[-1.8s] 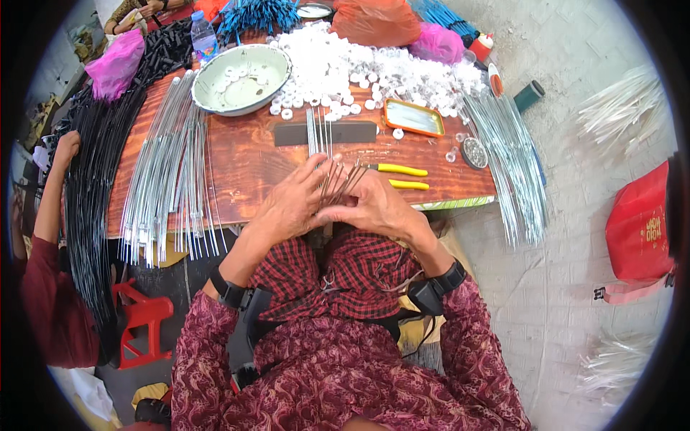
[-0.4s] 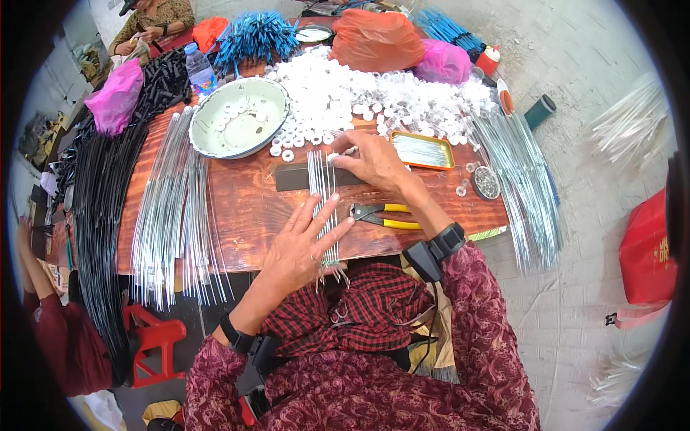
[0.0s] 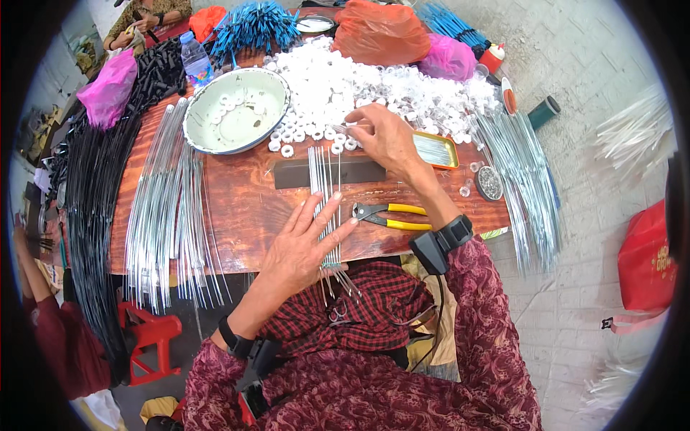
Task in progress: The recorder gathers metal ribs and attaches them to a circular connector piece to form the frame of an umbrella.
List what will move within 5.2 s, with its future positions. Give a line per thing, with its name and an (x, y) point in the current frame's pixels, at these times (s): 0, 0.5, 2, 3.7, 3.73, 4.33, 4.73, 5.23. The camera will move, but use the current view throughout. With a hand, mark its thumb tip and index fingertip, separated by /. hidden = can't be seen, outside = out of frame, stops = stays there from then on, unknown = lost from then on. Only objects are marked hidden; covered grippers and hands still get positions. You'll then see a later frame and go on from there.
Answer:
bundle of metal umbrella ribs: (327, 221) (329, 218) (326, 217) (328, 236) stops
left hand: (340, 267)/(354, 221) (340, 267)/(354, 221) (338, 267)/(352, 217) (329, 275)/(334, 229) (326, 266)/(334, 236) (309, 257)/(320, 242) (317, 262)/(323, 245) (306, 249)/(317, 223)
right hand: (349, 131)/(351, 124) (324, 145)/(326, 143) (328, 142)/(325, 137) (319, 260)/(332, 247) (318, 259)/(331, 245) (319, 259)/(330, 244) (318, 259)/(329, 244) (318, 258)/(338, 246)

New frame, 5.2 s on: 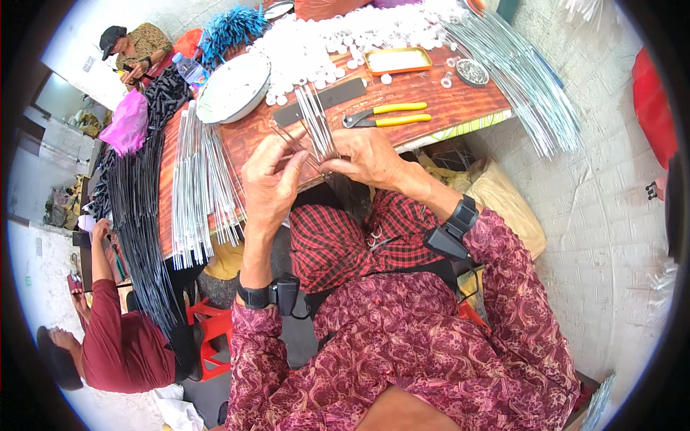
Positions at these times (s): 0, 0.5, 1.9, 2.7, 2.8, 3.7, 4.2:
left hand: (302, 155)/(302, 129) (300, 155)/(300, 136) (306, 142)/(307, 125) (300, 140)/(300, 126) (299, 141)/(300, 127) (303, 142)/(302, 124) (310, 139)/(310, 123)
right hand: (324, 171)/(340, 157) (323, 169)/(343, 159) (320, 175)/(338, 160) (330, 160)/(329, 151) (329, 159)/(329, 152) (327, 159)/(325, 152) (325, 136)/(316, 107)

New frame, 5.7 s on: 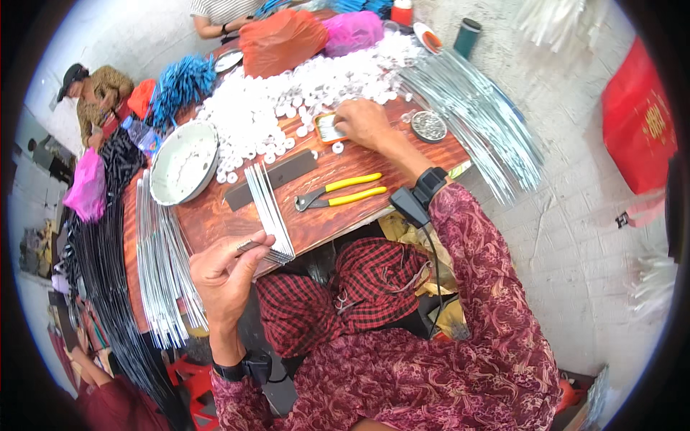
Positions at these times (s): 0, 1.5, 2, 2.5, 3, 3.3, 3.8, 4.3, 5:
bundle of metal umbrella ribs: (274, 224) (261, 244) (262, 244) (262, 246) (261, 245) (262, 245) (264, 233) (270, 230) (276, 223)
thin silver binding wire: hidden (272, 227) (271, 236) hidden hidden hidden hidden (284, 199) (284, 229)
left hand: (256, 247)/(257, 233) (263, 240)/(264, 228) (267, 243)/(269, 230) (270, 247)/(273, 235) (270, 247)/(270, 229) (270, 247)/(269, 236) (277, 249)/(282, 242) (293, 254)/(297, 243) (297, 251)/(288, 218)
right hand: (337, 120)/(336, 118) (274, 226)/(257, 222) (267, 239)/(260, 231) (274, 239)/(269, 233) (269, 246)/(260, 238) (269, 240)/(259, 234) (243, 268)/(228, 243) (284, 266)/(278, 244) (288, 260)/(281, 248)

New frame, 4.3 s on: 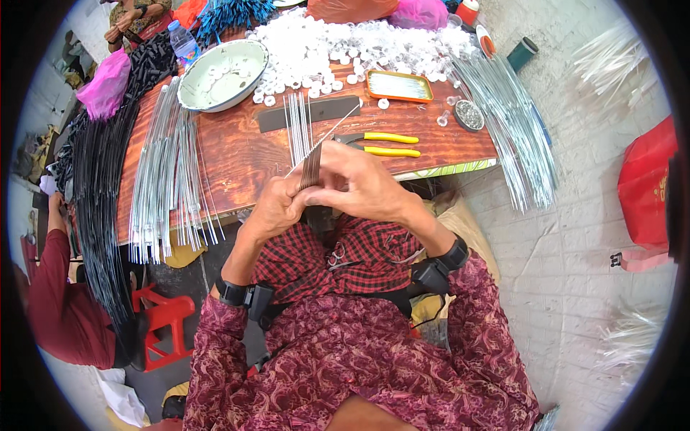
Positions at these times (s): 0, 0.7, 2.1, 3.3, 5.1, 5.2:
bundle of metal umbrella ribs: (304, 159) (311, 155) hidden (313, 167) stops
thin silver binding wire: (329, 134) (317, 164) hidden (321, 223) stops
left hand: (316, 192)/(322, 183) (318, 193)/(323, 156) unknown
right hand: (311, 198)/(310, 174) (316, 193)/(313, 179) (394, 85)/(394, 84) (318, 96)/(312, 93) (315, 92)/(294, 84) (314, 90)/(292, 81)

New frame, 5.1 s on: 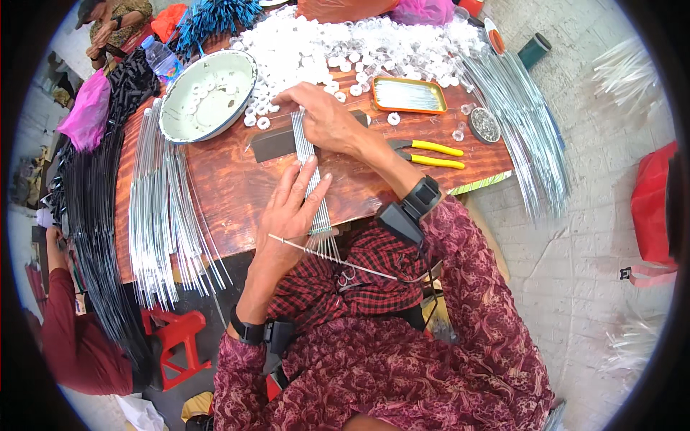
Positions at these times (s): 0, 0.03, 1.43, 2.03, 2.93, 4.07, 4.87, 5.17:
bundle of metal umbrella ribs: (317, 199) (318, 201) (317, 219) (302, 180) (322, 187) (376, 214) (367, 222) (372, 233)
thin silver binding wire: (331, 259) (332, 258) (305, 192) (327, 172) (354, 147) hidden hidden hidden
thin silver binding wire: (300, 110) (300, 111) hidden hidden hidden (374, 82) (358, 80) hidden
left hand: (333, 233)/(327, 179) (333, 233)/(327, 178) (324, 222)/(318, 184) (321, 218)/(326, 179) (307, 218)/(334, 180) (375, 283)/(375, 280) (356, 298)/(349, 289) (183, 366)/(201, 250)
right hand: (311, 109)/(286, 101) (310, 107)/(284, 99) (339, 255)/(273, 229) (317, 235)/(304, 219) (325, 216)/(319, 215) (366, 218)/(358, 231) (371, 233)/(352, 257) (378, 232)/(360, 258)

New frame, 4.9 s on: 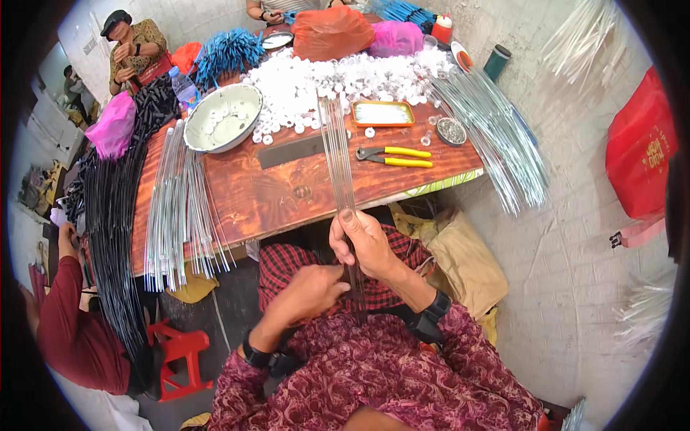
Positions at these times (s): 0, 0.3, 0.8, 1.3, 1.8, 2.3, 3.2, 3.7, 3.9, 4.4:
bundle of metal umbrella ribs: (345, 205) (348, 212) (363, 212) (354, 211) (358, 214) (354, 209) (342, 216) (351, 208) (346, 213) (345, 208)
thin silver binding wire: (331, 98) hidden hidden hidden (352, 110) (348, 107) hidden hidden hidden (335, 115)
left hand: (345, 286)/(338, 279) (195, 214)/(225, 168) (120, 227)/(143, 181) (104, 153)/(129, 109) (61, 104)/(87, 52) (38, 119)/(65, 64) unknown
right hand: (347, 211)/(335, 237) (352, 209)/(341, 237) (363, 206)/(351, 233) (352, 215)/(343, 243) (356, 222)/(347, 251) (354, 217)/(344, 246) (341, 221)/(337, 243) (352, 214)/(342, 241) (347, 219)/(337, 245) (343, 210)/(337, 235)

